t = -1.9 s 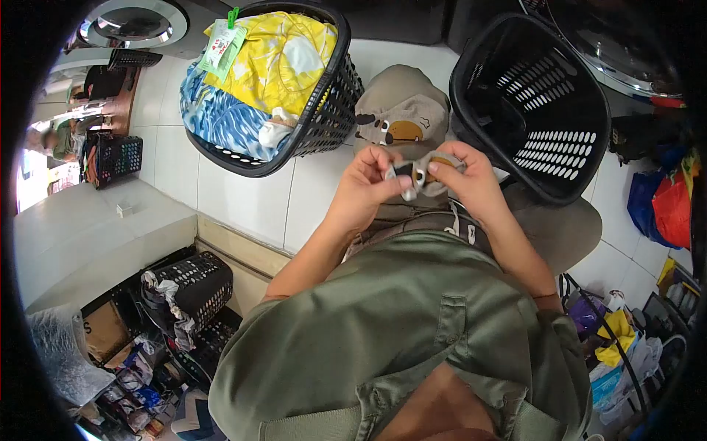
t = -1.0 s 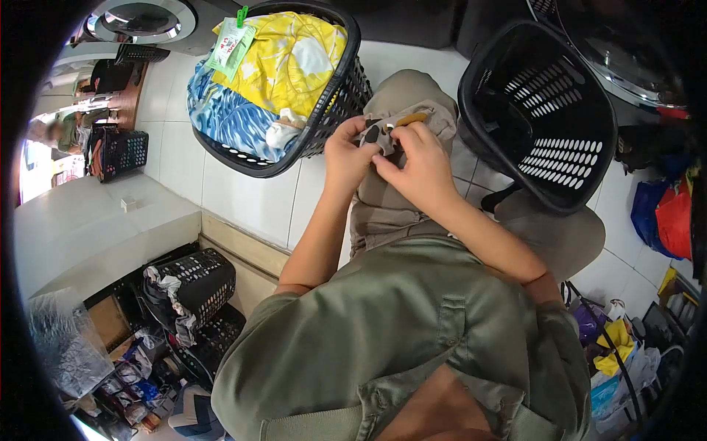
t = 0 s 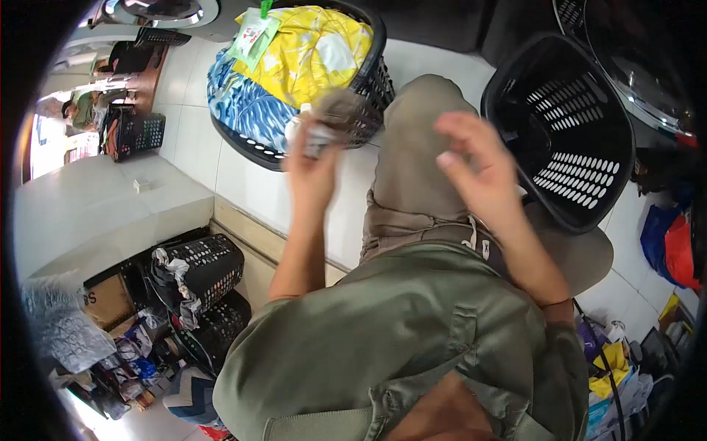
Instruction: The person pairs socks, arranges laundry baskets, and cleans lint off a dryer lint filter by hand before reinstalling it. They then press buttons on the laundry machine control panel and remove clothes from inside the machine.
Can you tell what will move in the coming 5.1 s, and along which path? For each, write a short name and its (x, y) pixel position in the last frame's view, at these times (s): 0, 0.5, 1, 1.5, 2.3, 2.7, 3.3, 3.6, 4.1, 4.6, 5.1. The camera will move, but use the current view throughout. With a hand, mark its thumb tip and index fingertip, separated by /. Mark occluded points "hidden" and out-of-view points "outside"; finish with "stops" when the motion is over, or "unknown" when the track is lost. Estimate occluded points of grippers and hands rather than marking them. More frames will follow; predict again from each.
grey cartoon animal sock: (330, 121) (282, 126) stops
grey cartoon animal sock: (340, 109) (286, 120) (279, 123) stops
plain black sock: hidden hidden hidden hidden (537, 122) (458, 123) (432, 144) (430, 146) (444, 150) stops
black sock with grey logo: hidden hidden hidden hidden (533, 81) (494, 61) (535, 160) (529, 165) (474, 115) (429, 104) (429, 99)
left hand: (338, 148)/(319, 120) (317, 113)/(304, 129) (450, 71)/(448, 53) (484, 83)/(481, 89) (498, 97)/(490, 67) (438, 137)/(428, 103) (399, 127)/(401, 121) (377, 133)/(373, 124) (429, 127)/(427, 101) (401, 115)/(388, 107) (399, 115)/(388, 102)
right hand: (448, 158)/(444, 130) (553, 130)/(549, 128) (529, 120)/(530, 118) (534, 92)/(523, 94) (548, 86)/(534, 75) (519, 88)/(508, 69) (574, 159)/(571, 149) (543, 164)/(545, 154) (542, 97)/(546, 74) (552, 146)/(550, 143) (551, 122)/(549, 124)

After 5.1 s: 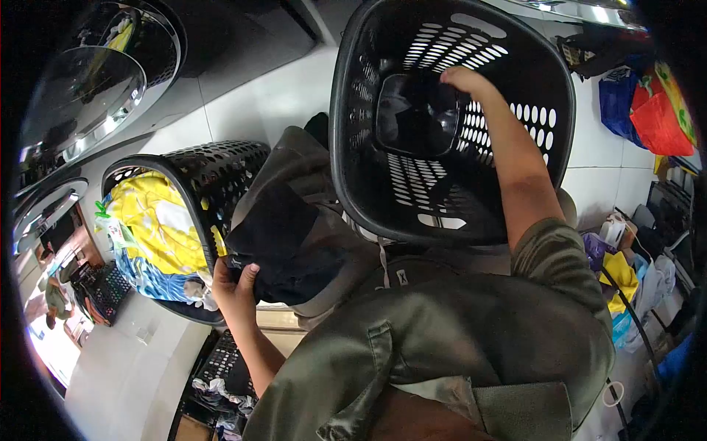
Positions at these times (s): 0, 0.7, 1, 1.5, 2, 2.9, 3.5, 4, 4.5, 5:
black sock with grey logo: (268, 229) (269, 230) (232, 289) (266, 246) (268, 226) (278, 245) stops
black sock with grey logo: hidden hidden hidden hidden hidden (423, 126) (341, 315) hidden hidden hidden
black sock with grey logo: hidden hidden hidden hidden hidden hidden (331, 376) (327, 361) (315, 340) (324, 329)
plain black sock: hidden hidden hidden hidden hidden hidden (286, 329) (302, 322) (302, 309) (309, 300)
black laundry basket with yellow and blue laundry: (175, 229) (175, 229) (175, 229) (175, 229) (175, 229) (175, 229) (175, 229) (175, 229) (175, 225) (165, 283)
left hand: (257, 264)/(242, 253) (254, 260)/(241, 250) (202, 302)/(198, 285) (249, 275)/(247, 269) (247, 272)/(238, 266) (236, 298)/(218, 289) (283, 333)/(286, 323) (242, 344)/(236, 333) (126, 257)/(116, 254) (103, 298)/(91, 295)
right hand: (441, 79)/(440, 82) (438, 82)/(440, 74) (445, 81)/(443, 79) (494, 102)/(481, 77) (430, 130)/(433, 122) (452, 105)/(426, 88) (345, 301)/(337, 297) (361, 309)/(348, 293) (351, 290)/(341, 278) (359, 277)/(348, 254)

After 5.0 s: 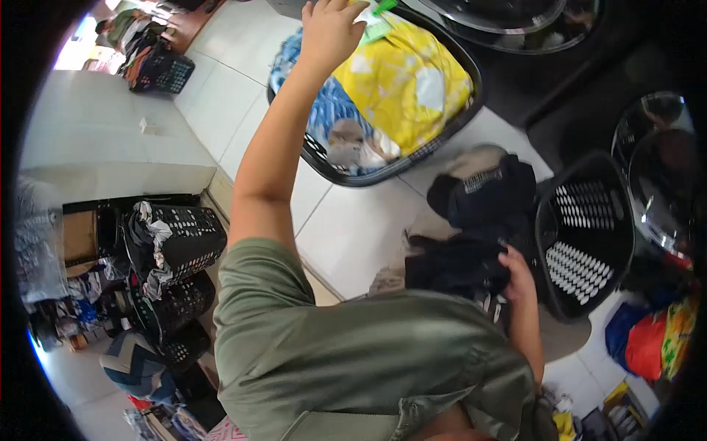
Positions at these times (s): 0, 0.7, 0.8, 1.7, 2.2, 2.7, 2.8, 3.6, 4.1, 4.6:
black sock with grey logo: (492, 191) (492, 191) (492, 191) (492, 191) (492, 191) (492, 191) (492, 191) (527, 187) (515, 213) (515, 213)
black sock with grey logo: hidden (490, 264) (490, 268) (534, 348) (502, 288) (502, 300) (485, 306) (558, 313) (558, 307) (515, 197)
plain black sock: (436, 245) (449, 233) (448, 231) hidden hidden hidden hidden (450, 251) stops
left hand: (358, 12)/outside (434, 242)/(441, 236) (432, 241)/(437, 234) (497, 336)/(498, 323) (475, 251)/(478, 223) (491, 311)/(508, 283) (505, 282)/(516, 250) (556, 161)/(566, 143) (468, 194)/(465, 165) (461, 182)/(463, 175)
right hand: (501, 257)/(493, 242) (532, 262)/(517, 255) (528, 265)/(514, 260) (566, 349)/(578, 335) (539, 308)/(552, 283) (504, 308)/(515, 285) (498, 313)/(502, 304) (575, 316)/(578, 298) (575, 315)/(583, 297) (575, 201)/(573, 185)

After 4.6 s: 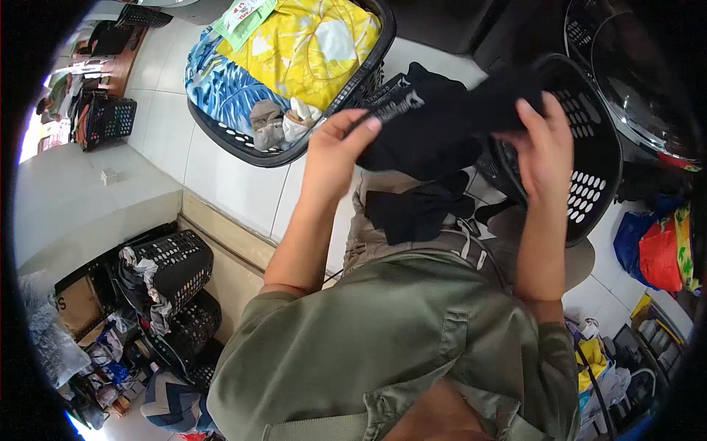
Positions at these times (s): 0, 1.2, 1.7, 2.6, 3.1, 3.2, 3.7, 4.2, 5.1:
black sock with grey logo: (423, 85) (423, 85) (423, 85) (423, 85) (423, 85) (423, 85) (423, 85) (423, 85) (419, 109)
black sock with grey logo: (447, 119) (418, 102) (417, 103) (417, 103) (442, 104) (444, 101) (273, 51) stops
black sock with grey logo: (418, 218) (418, 218) (442, 243) (463, 217) (439, 228) (428, 225) (484, 191) (437, 134) (415, 123)
plain black sock: (403, 201) (403, 201) (420, 213) (416, 216) (429, 211) stops
left hand: (375, 121)/(377, 114) (354, 104)/(345, 98) (385, 219)/(378, 210) (378, 230)/(375, 194) (428, 115)/(431, 90) (427, 102)/(428, 86) (444, 205)/(464, 147) (362, 142)/(360, 132) (353, 141)/(365, 129)
right hand: (522, 103)/(516, 86) (479, 96)/(482, 102) (477, 268)/(476, 262) (492, 212)/(490, 201) (413, 251)/(403, 224) (415, 252)/(410, 232) (492, 206)/(504, 169) (521, 136)/(525, 123) (479, 113)/(475, 104)

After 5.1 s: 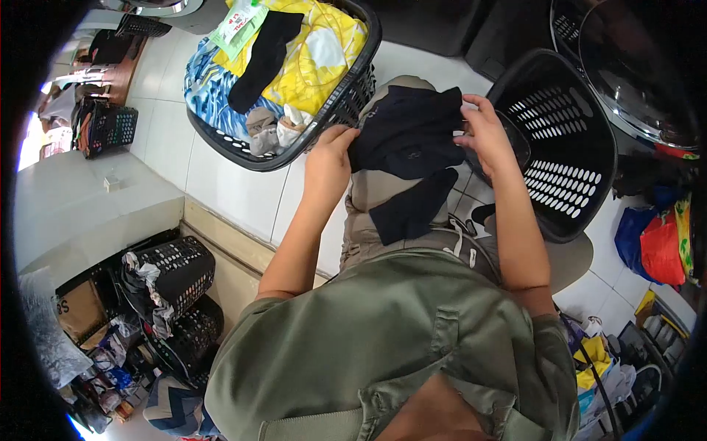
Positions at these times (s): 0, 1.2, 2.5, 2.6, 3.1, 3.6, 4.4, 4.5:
plain black sock: (411, 159) (411, 159) (411, 159) (411, 159) (412, 160) (412, 140) stops
black sock with grey logo: (407, 110) (369, 131) (271, 93) (303, 93) stops
black sock with grey logo: (403, 125) (381, 117) (266, 103) (306, 87) stops
plain black sock: (412, 208) (412, 208) (412, 208) (412, 208) (449, 230) (538, 208) (432, 184) (440, 150)
left hand: (342, 144)/(354, 132) (428, 141)/(411, 119) (282, 127)/(275, 103) (303, 131)/(292, 108) (431, 169)/(437, 153) (365, 132)/(355, 119) (412, 186)/(428, 170) (385, 145)/(397, 126)
right hand: (464, 111)/(461, 103) (429, 129)/(430, 124) (506, 115)/(506, 108) (470, 173)/(471, 165) (477, 251)/(461, 223) (549, 232)/(540, 195) (472, 180)/(457, 166) (488, 154)/(479, 148)

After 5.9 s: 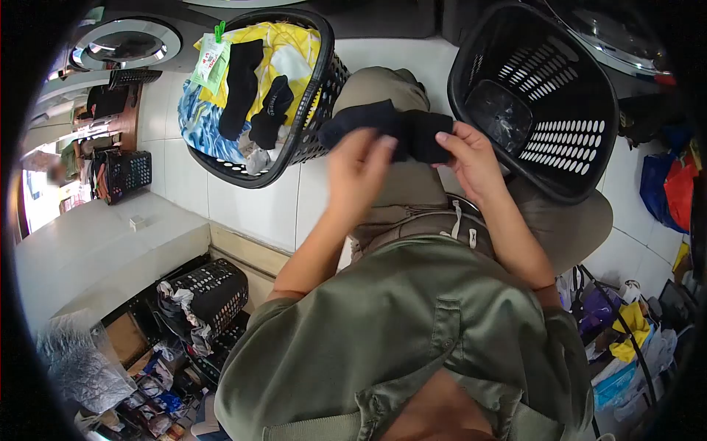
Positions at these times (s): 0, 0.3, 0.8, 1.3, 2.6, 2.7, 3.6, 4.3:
plain black sock: (420, 136) (389, 134) (379, 140) (379, 139) (356, 140) (362, 142) (372, 175) (369, 137)
plain black sock: (362, 122) (284, 148) (352, 141) (282, 150) (347, 137) (353, 137) (374, 185) (365, 147)
left hand: (387, 145)/(376, 146) (290, 151)/(283, 153) (420, 176)/(415, 162) (230, 167)/(245, 139) (375, 171)/(373, 164) (351, 160)/(361, 145) (381, 186)/(389, 158) (264, 135)/(263, 122)
right hand: (439, 136)/(433, 133) (445, 136)/(448, 142) (433, 160)/(433, 162) (448, 139)/(439, 134) (408, 169)/(402, 160) (419, 159)/(409, 149) (409, 148)/(402, 142) (405, 114)/(399, 101)

